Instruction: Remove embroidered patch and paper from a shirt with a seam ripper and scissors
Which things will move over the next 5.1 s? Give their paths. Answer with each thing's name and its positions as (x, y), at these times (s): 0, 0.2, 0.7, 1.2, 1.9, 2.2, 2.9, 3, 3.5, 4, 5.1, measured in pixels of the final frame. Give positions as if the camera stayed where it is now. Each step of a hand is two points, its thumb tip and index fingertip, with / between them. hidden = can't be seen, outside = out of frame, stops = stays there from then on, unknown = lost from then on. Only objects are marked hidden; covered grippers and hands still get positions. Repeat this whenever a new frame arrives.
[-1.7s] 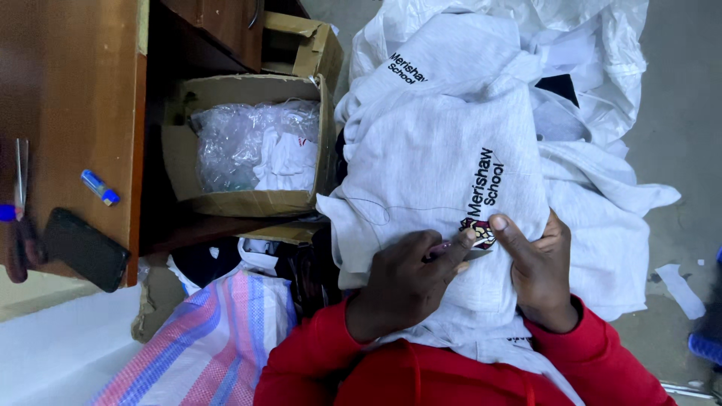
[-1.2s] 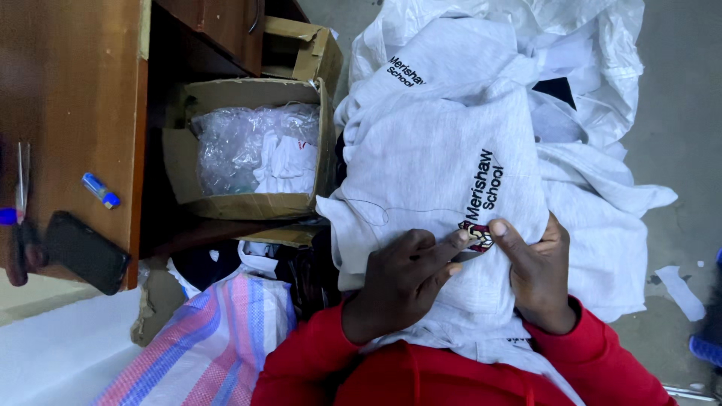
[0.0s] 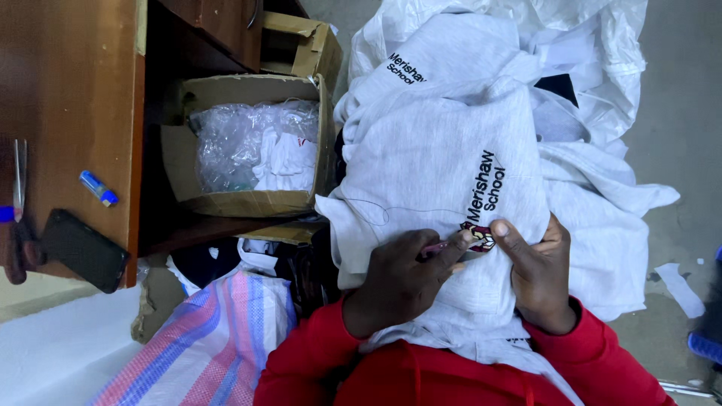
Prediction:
grey embroidered school shirt: (446, 194) (445, 193) (444, 194) (445, 194) (446, 195) (445, 199) (453, 191) (457, 197) (449, 200) (451, 199) (460, 201)
pink thread snips: (453, 251) (462, 252) (464, 249) (465, 245) (455, 258) (465, 332) (445, 233) (451, 207) (473, 213) (472, 224) (484, 219)
left hand: (453, 262)/(469, 238) (452, 264)/(468, 236) (455, 264)/(469, 236) (453, 260)/(465, 235) (466, 275)/(466, 232) (466, 338)/(508, 332) (472, 233)/(487, 214) (483, 229)/(452, 161) (467, 220)/(473, 187) (470, 228)/(476, 195) (488, 228)/(495, 193)
right hand: (491, 211)/(505, 215) (491, 213)/(508, 216) (491, 217)/(505, 219) (490, 216)/(506, 220) (508, 215)/(506, 205) (519, 215)/(493, 190) (518, 168)/(537, 185) (524, 172)/(514, 164) (526, 183)/(528, 192) (528, 183)/(533, 195) (534, 183)/(534, 191)

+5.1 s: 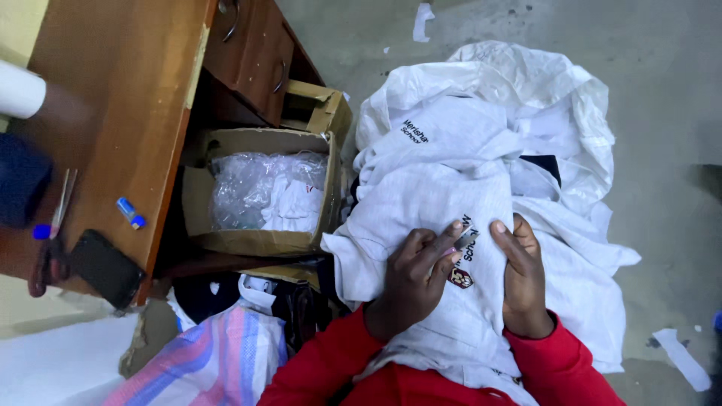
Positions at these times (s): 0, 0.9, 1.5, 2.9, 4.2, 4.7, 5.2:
grey embroidered school shirt: (438, 235) (438, 230) (434, 251) (457, 256) (448, 256) (435, 267) (431, 279)
pink thread snips: (453, 246) (457, 238) (354, 242) hidden (416, 271) (388, 215) (395, 155)
white backing paper: hidden hidden hidden (461, 264) (478, 239) (455, 245) (463, 261)
left hand: (456, 253)/(461, 225) (453, 238)/(459, 212) (363, 234)/(368, 244) (447, 180)/(461, 185) (411, 279)/(434, 248) (387, 224)/(379, 171) (400, 153)/(414, 160)
right hand: (495, 221)/(496, 228) (490, 217)/(493, 221) (496, 250)/(504, 216) (571, 207)/(598, 163) (487, 271)/(489, 216) (444, 311)/(462, 237) (475, 284)/(475, 311)

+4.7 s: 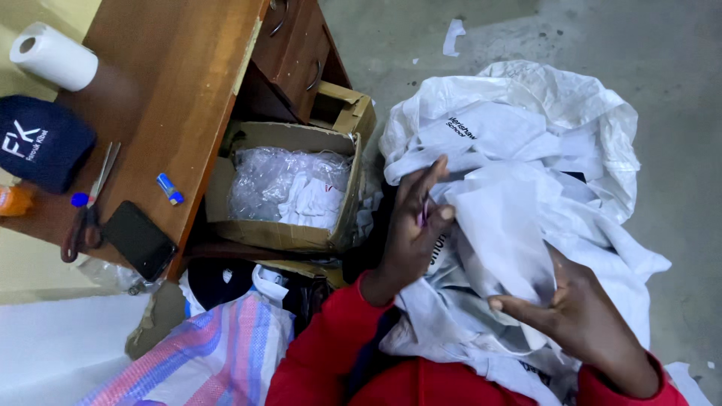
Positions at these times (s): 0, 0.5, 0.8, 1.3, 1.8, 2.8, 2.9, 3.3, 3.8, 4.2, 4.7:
grey embroidered school shirt: (479, 259) (470, 273) (477, 266) (466, 226) (442, 250) (432, 246) stops
pink thread snips: (424, 211) (444, 150) (455, 176) (468, 272) (335, 214) (187, 149) (185, 145) (175, 151) stops
large scissors with red and black handles: (91, 204) (91, 204) (91, 204) (91, 204) (91, 204) (91, 204) (91, 204) (84, 204) (86, 207) (82, 214) (58, 202)
white backing paper: (502, 239) (504, 258) (514, 249) (510, 187) (476, 192) (484, 213) (484, 212) (482, 216) (489, 203) (488, 205) (496, 200)
left hand: (449, 209)/(440, 160) (467, 142)/(475, 152) (493, 191)/(471, 196) (503, 277)/(482, 244) (407, 219)/(403, 202) (187, 153)/(171, 137) (186, 150)/(173, 137) (76, 223)/(74, 233) (76, 225)/(60, 236) (76, 234)/(61, 247) (105, 227)/(90, 240)
right hand: (489, 301)/(507, 233) (515, 280)/(513, 307) (522, 314)/(504, 258) (502, 201)/(488, 219) (474, 209)/(470, 217) (491, 283)/(483, 242) (493, 281)/(483, 237) (492, 282)/(469, 267) (487, 276)/(472, 249) (490, 274)/(471, 250) (477, 289)/(479, 243)

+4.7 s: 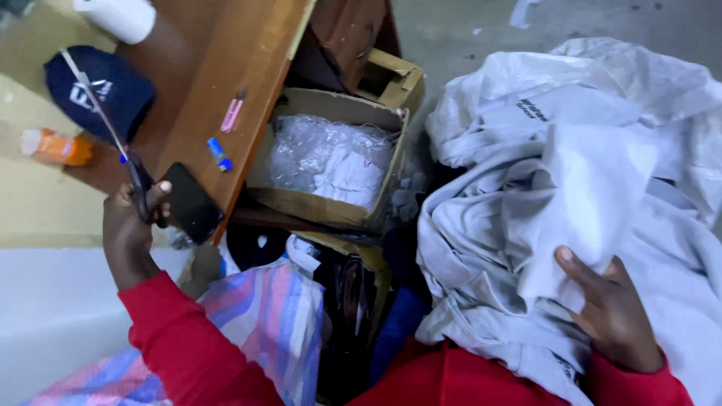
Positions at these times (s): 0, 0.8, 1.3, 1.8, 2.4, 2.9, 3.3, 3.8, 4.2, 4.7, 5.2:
grey embroidered school shirt: (496, 248) (511, 246) (506, 232) (500, 228) (502, 222) (527, 223) (558, 246) (525, 236) (515, 237) (518, 235) (538, 239)
large scissors with red and black handles: (124, 156) (426, 323) (469, 277) (486, 266) (501, 246) (465, 262) (452, 279) (461, 283) (467, 286) (463, 288) (449, 297)
white backing paper: (589, 203) (599, 188) (604, 201) (602, 222) (576, 247) (575, 275) (693, 284) (562, 270) (565, 274) (564, 281) (601, 289)
left hand: (166, 185)/(152, 197) (392, 366)/(395, 359) (451, 326)/(429, 305) (463, 313)/(447, 294) (483, 300)/(468, 266) (399, 273)/(409, 238) (382, 301)/(395, 285) (420, 321)/(431, 279) (416, 328)/(421, 297) (403, 323)/(408, 301) (383, 311)/(387, 303)
right hand: (547, 298)/(560, 248) (554, 251)/(570, 224) (542, 247)/(558, 305) (524, 261)/(518, 262) (514, 274)/(512, 282) (597, 336)/(677, 242) (664, 301)/(668, 272) (539, 297)/(529, 281) (536, 297)/(534, 276) (540, 312)/(532, 269) (614, 306)/(587, 268)

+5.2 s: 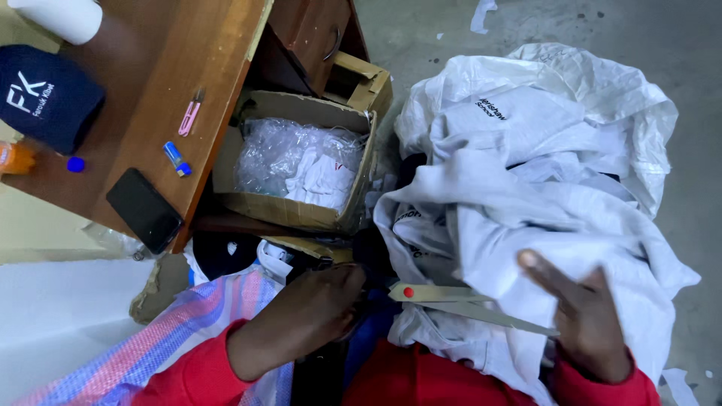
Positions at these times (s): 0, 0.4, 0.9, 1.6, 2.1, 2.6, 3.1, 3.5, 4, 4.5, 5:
grey embroidered school shirt: (485, 231) (489, 234) (492, 235) (496, 234) (493, 234) (488, 241) (499, 253) (531, 258) (537, 265) (495, 236) (491, 244)
large scissors with red and black handles: (410, 292) (426, 279) (440, 288) (450, 297) (463, 293) (476, 283) (445, 265) (537, 180) (609, 147) (452, 266) (450, 250)
white backing paper: (547, 276) (571, 270) (559, 299) (538, 317) (526, 323) (524, 312) (680, 308) (680, 296) (717, 280) (532, 288) (577, 299)
left hand: (346, 310)/(348, 302) (381, 317)/(391, 293) (391, 321)/(387, 301) (400, 326)/(403, 307) (409, 327)/(412, 299) (421, 312)/(417, 293) (405, 293)/(405, 283) (542, 251)/(535, 208) (570, 210)/(568, 176) (420, 316)/(425, 286) (438, 293)/(444, 287)
right hand: (558, 292)/(536, 258) (558, 284)/(563, 252) (542, 289)/(538, 273) (511, 313)/(501, 302) (484, 317)/(478, 295) (489, 314)/(485, 289) (652, 307)/(647, 292) (682, 281)/outside (632, 287)/(627, 274) (564, 212)/(555, 224) (591, 240)/(592, 214)

